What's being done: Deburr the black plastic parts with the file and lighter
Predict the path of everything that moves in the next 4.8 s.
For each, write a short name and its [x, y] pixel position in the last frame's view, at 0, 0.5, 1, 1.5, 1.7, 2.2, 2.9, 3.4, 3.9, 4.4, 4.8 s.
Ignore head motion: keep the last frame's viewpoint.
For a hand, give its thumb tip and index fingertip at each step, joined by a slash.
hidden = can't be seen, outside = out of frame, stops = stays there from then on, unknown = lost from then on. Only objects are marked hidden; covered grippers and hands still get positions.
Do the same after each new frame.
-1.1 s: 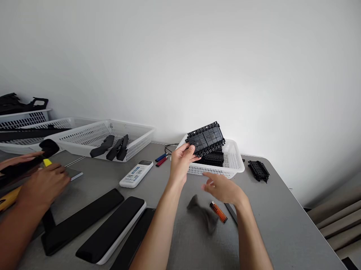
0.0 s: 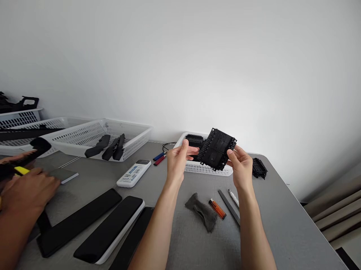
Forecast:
black plastic part: [216, 149] [213, 154] [206, 148] [208, 148] [209, 149] [212, 150] stops
white marker pen: [234, 198] [234, 198] [233, 197] [257, 161] [258, 164] [230, 159] [230, 160] [232, 160] [232, 166] stops
left hand: [192, 140]/[197, 147] [205, 155]/[203, 149] [199, 151]/[196, 147] [201, 151]/[198, 144] [202, 153]/[199, 145] [204, 153]/[202, 145] [207, 154]/[203, 145] [207, 154]/[203, 145] [208, 154]/[208, 150] [206, 153]/[205, 146] [208, 154]/[209, 153]
right hand: [229, 149]/[226, 144] [225, 154]/[222, 152] [237, 202]/[236, 199] [257, 158]/[258, 153] [247, 153]/[249, 150] [218, 157]/[217, 166] [216, 159]/[219, 167] [218, 159]/[221, 167] [221, 161]/[220, 160] stops

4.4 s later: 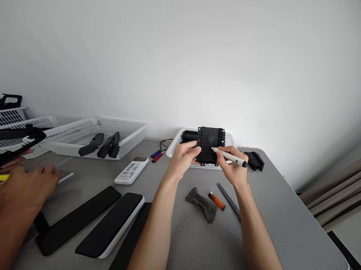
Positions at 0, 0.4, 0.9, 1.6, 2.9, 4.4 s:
black plastic part: [211, 145] [211, 145] [213, 148] [212, 148] [200, 155] [189, 141]
white marker pen: [230, 157] [230, 157] [233, 152] [236, 150] [238, 202] [238, 202]
left hand: [204, 146]/[202, 141] [206, 147]/[206, 147] [207, 150]/[207, 144] [207, 151]/[210, 146] [193, 151]/[193, 152] unknown
right hand: [218, 152]/[217, 153] [218, 152]/[217, 152] [226, 149]/[224, 140] [230, 148]/[228, 139] [239, 181]/[234, 175] [199, 139]/[202, 139]

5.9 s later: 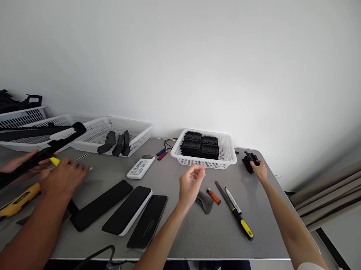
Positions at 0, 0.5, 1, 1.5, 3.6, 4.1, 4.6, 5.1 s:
black plastic part: [250, 160] [251, 160] [250, 158] [212, 159] [213, 151] [217, 149] [212, 149] [214, 146]
orange lighter: [214, 196] [214, 196] [214, 196] [214, 196] hidden [242, 144] [237, 150] [207, 163]
left hand: [205, 170]/[206, 170] [209, 174]/[211, 175] [200, 168]/[201, 168] [201, 157]/[199, 157] [202, 151]/[198, 148] [208, 151]/[204, 146] [202, 151]/[200, 145] [205, 151]/[201, 148]
right hand: [252, 162]/[257, 162] [249, 167]/[254, 165] [248, 166]/[256, 161] [222, 176]/[231, 159] unknown

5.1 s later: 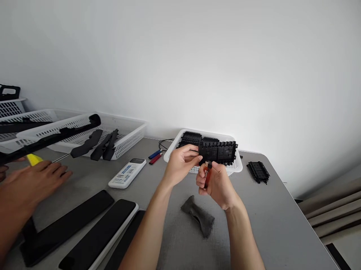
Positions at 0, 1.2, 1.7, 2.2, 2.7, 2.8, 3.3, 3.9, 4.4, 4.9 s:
black plastic part: [217, 151] [220, 158] [213, 156] [220, 157] [219, 156] [215, 151] [216, 153] [214, 161] [216, 157] [220, 158]
orange lighter: [208, 175] [216, 166] [235, 164] [218, 166] [216, 174] [241, 164] [238, 159] [233, 161] [217, 167] [219, 172]
left hand: [205, 158]/[200, 153] [203, 160]/[202, 157] [198, 158]/[196, 154] [203, 159]/[202, 156] [205, 158]/[203, 153] [203, 156]/[198, 148] [207, 163]/[205, 148] [206, 161]/[206, 154] [206, 163]/[206, 154] [209, 165]/[209, 158]
right hand: [210, 162]/[204, 177] [220, 165]/[219, 173] [237, 161]/[235, 169] [222, 164]/[221, 173] [216, 162]/[215, 174] [226, 158]/[230, 167] [226, 154]/[231, 164] [224, 157]/[227, 163] [217, 165]/[215, 174] [219, 166]/[218, 172]

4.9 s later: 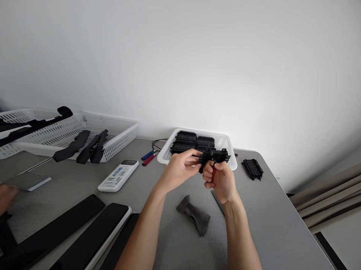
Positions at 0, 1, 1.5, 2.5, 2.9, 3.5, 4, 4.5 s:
black plastic part: [214, 157] [205, 150] [213, 152] [215, 154] [221, 158] [221, 159] [211, 155] [221, 158]
orange lighter: [214, 171] [233, 158] [238, 158] [220, 163] [203, 175] [211, 171] [230, 161] [213, 166]
left hand: [204, 165]/[204, 158] [200, 157]/[195, 152] [197, 153]/[197, 152] [201, 162]/[200, 153] [202, 163]/[201, 163] [203, 164]/[206, 162] [198, 161]/[197, 154] [203, 163]/[204, 162]
right hand: [214, 166]/[213, 171] [219, 158]/[224, 162] [225, 154]/[230, 164] [221, 163]/[215, 172] [205, 169]/[203, 180] [213, 166]/[211, 174] [232, 160]/[230, 168] [216, 164]/[214, 173]

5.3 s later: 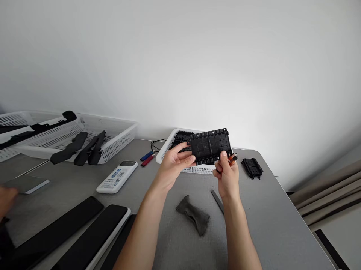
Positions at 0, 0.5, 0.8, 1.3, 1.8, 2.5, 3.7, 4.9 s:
black plastic part: [210, 146] [210, 162] [208, 160] [214, 157] [213, 157] [201, 150] [205, 153] [210, 148]
orange lighter: [231, 158] [234, 158] [233, 159] [214, 171] [218, 164] [239, 159] [232, 155] [238, 157]
left hand: [199, 157]/[195, 144] [203, 162]/[204, 151] [200, 158]/[202, 150] [202, 162]/[205, 154] [201, 162]/[204, 153] [194, 153]/[192, 144] [195, 153]/[196, 146] [182, 144]/[190, 151]
right hand: [222, 150]/[227, 165] [222, 152]/[221, 158] [224, 158]/[225, 158] [212, 162]/[210, 171] [219, 159]/[216, 167] [226, 154]/[230, 166] [222, 153]/[222, 147] [227, 151]/[226, 155]

